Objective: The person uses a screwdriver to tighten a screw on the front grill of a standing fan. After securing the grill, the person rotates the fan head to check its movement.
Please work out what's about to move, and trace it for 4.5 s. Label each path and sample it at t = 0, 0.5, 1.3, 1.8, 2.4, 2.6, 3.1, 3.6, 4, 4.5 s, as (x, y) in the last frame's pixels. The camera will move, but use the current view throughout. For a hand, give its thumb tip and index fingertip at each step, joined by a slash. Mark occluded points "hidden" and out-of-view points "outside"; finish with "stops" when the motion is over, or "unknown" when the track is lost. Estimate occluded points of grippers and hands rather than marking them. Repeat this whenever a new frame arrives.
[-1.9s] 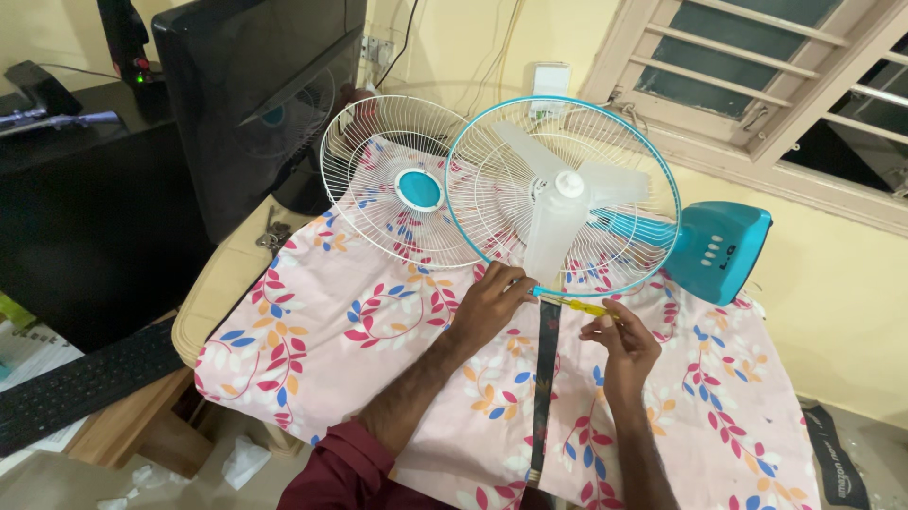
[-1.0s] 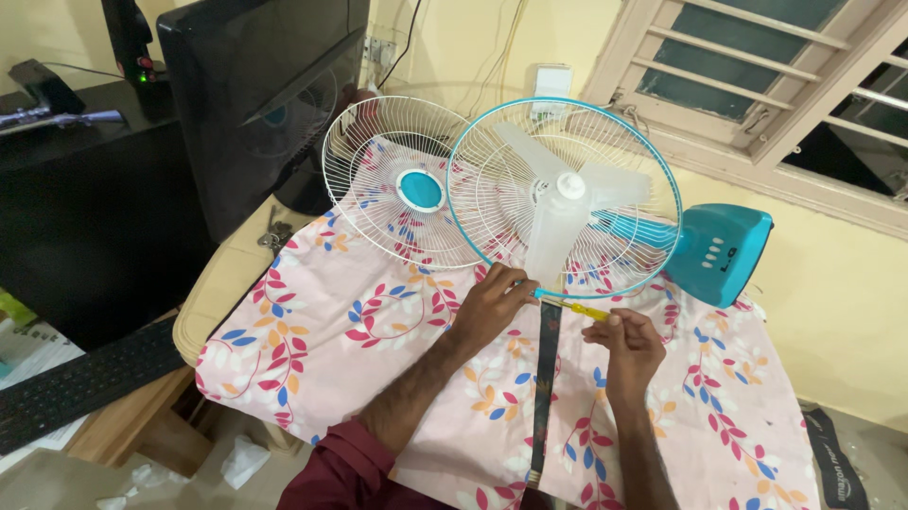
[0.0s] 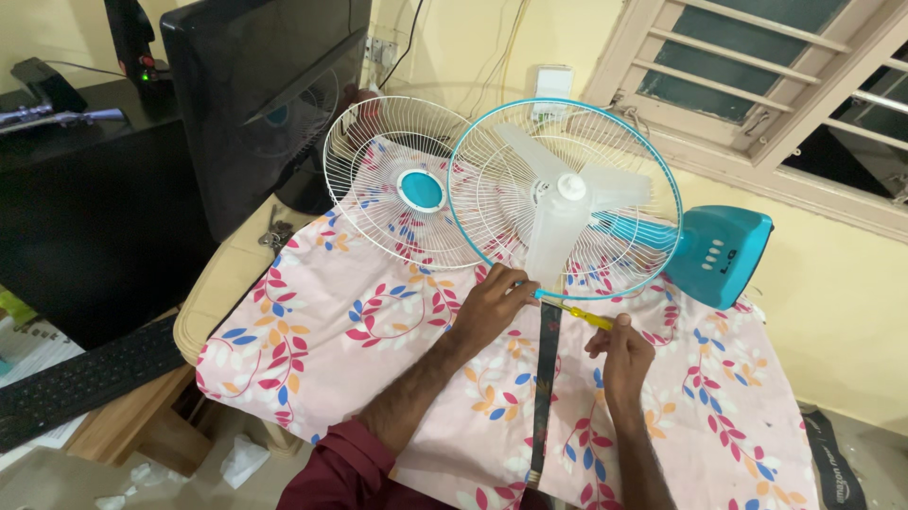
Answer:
right hand: (624, 317)/(596, 324) (608, 321)/(613, 312) (618, 313)/(593, 345) (626, 317)/(593, 333) (607, 320)/(608, 305) (609, 318)/(605, 304) (620, 318)/(589, 322) (607, 319)/(608, 309) (612, 317)/(601, 314) (608, 316)/(599, 336)

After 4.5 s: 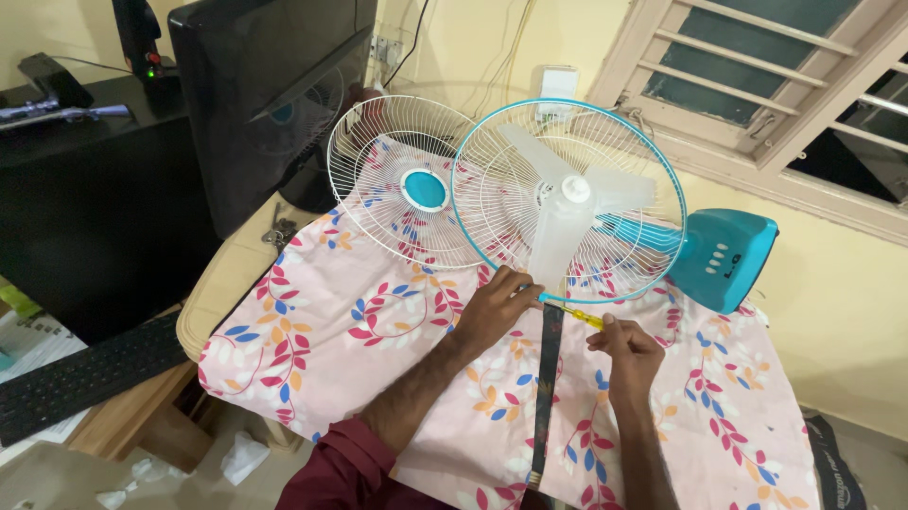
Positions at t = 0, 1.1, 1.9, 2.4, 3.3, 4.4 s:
yellow screwdriver: (583, 317) (533, 335) (587, 316) (586, 316) (584, 326) (583, 316)
right hand: (610, 318)/(602, 338) (546, 349)/(545, 326) (598, 329)/(599, 312) (595, 329)/(595, 314) (591, 334)/(598, 326) (608, 326)/(605, 324)

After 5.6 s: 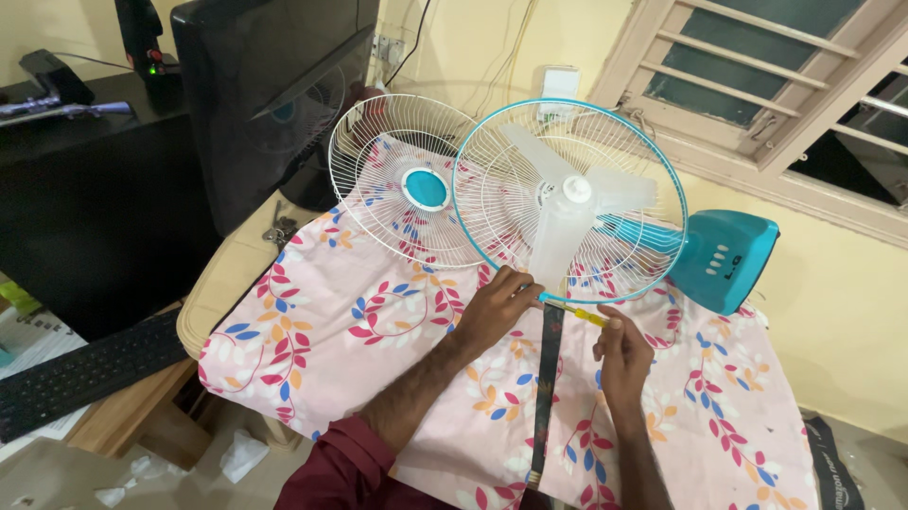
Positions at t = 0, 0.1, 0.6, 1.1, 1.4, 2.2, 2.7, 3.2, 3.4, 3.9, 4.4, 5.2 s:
right hand: (615, 319)/(601, 307) (616, 323)/(611, 299) (616, 318)/(605, 325) (615, 326)/(615, 308) (609, 321)/(605, 309) (612, 322)/(607, 312) (611, 326)/(608, 315) (612, 325)/(608, 314) (614, 323)/(607, 313) (619, 316)/(593, 328) (618, 318)/(609, 311) (616, 319)/(610, 311)

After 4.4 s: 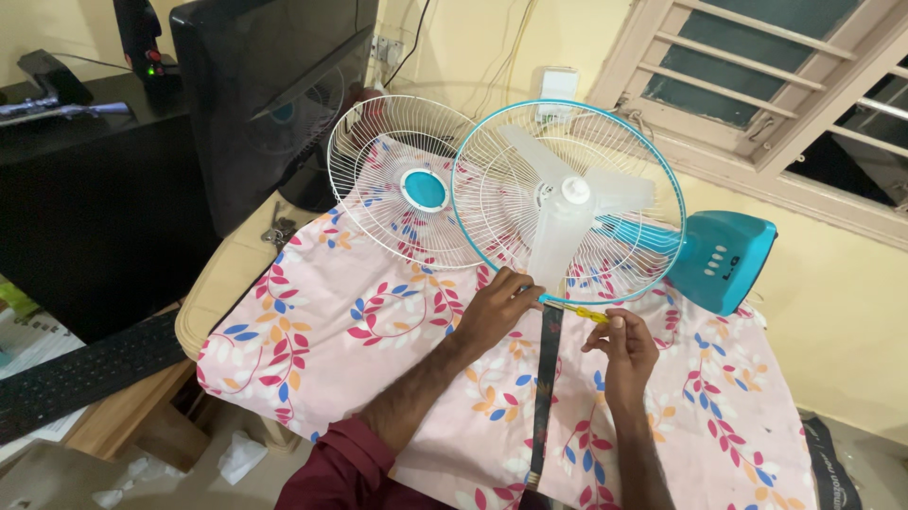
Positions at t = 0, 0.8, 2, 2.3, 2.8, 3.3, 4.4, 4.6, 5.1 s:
right hand: (617, 319)/(608, 312) (615, 321)/(609, 313) (618, 322)/(611, 314) (616, 322)/(609, 314) (619, 317)/(601, 319) (619, 322)/(608, 304) (613, 322)/(607, 314) (620, 316)/(603, 335) (622, 318)/(595, 342)

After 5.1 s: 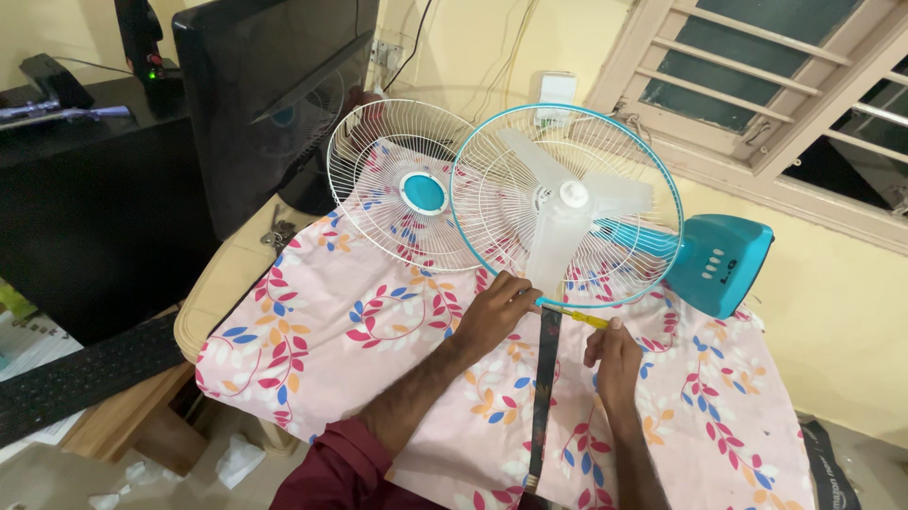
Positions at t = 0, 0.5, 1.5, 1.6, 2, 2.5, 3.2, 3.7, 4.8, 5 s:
yellow screwdriver: (585, 319) (606, 321) hidden hidden hidden hidden hidden hidden hidden hidden
turquoise table fan: (593, 221) (595, 223) (593, 225) (592, 226) (594, 228) (595, 226) (594, 228) (590, 232) (591, 239) (592, 243)
left hand: (535, 311)/(538, 293) (538, 315)/(541, 299) (531, 318)/(529, 313) (528, 320)/(529, 313) (528, 320)/(528, 315) (530, 320)/(530, 313) (529, 316)/(530, 316) (528, 329)/(533, 323) (539, 356)/(533, 332) (508, 276)/(503, 275)
right hand: (620, 319)/(594, 343) (645, 321)/(619, 324) (656, 311)/(645, 311) (665, 293)/(655, 296) (651, 281)/(657, 285) (645, 281)/(658, 286) (660, 276)/(665, 281) (674, 222)/(686, 220) (616, 315)/(628, 315) (618, 318)/(630, 317)

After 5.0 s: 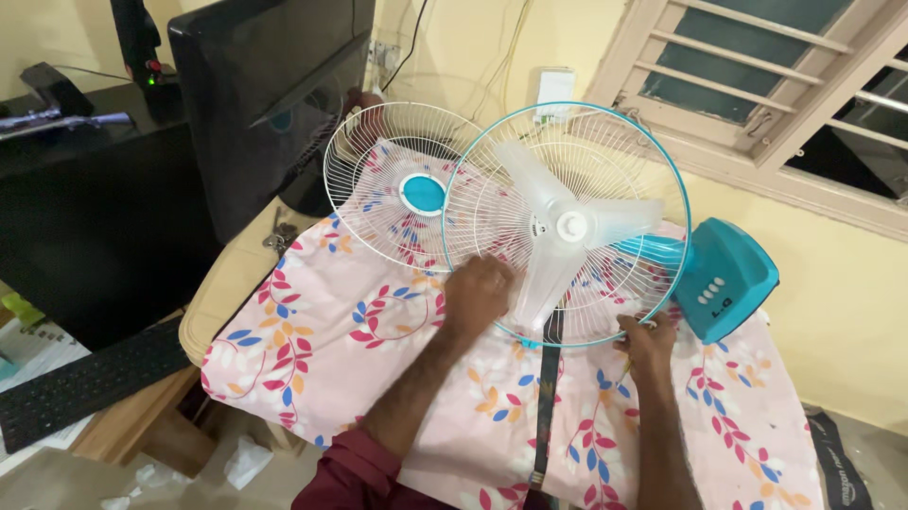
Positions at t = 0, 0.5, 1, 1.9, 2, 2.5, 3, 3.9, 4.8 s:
white wire front grill with blue cap: (417, 188) (417, 188) (417, 188) (417, 190) (415, 189) (419, 176) (418, 127) (503, 187) (589, 228)
left hand: (510, 276)/(505, 275) (448, 250)/(444, 252) (450, 249)/(443, 251) (440, 273)/(439, 263) (445, 277)/(440, 264) (443, 256)/(443, 259) (439, 265)/(434, 257) (488, 334)/(505, 314) (499, 227)/(454, 197)
right hand: (621, 316)/(633, 315) (620, 315)/(634, 314) (618, 312)/(634, 316) (659, 337)/(671, 322) (660, 334)/(670, 318) (659, 327)/(673, 316) (630, 296)/(646, 287) (557, 251)/(564, 238) (706, 312)/(691, 281)

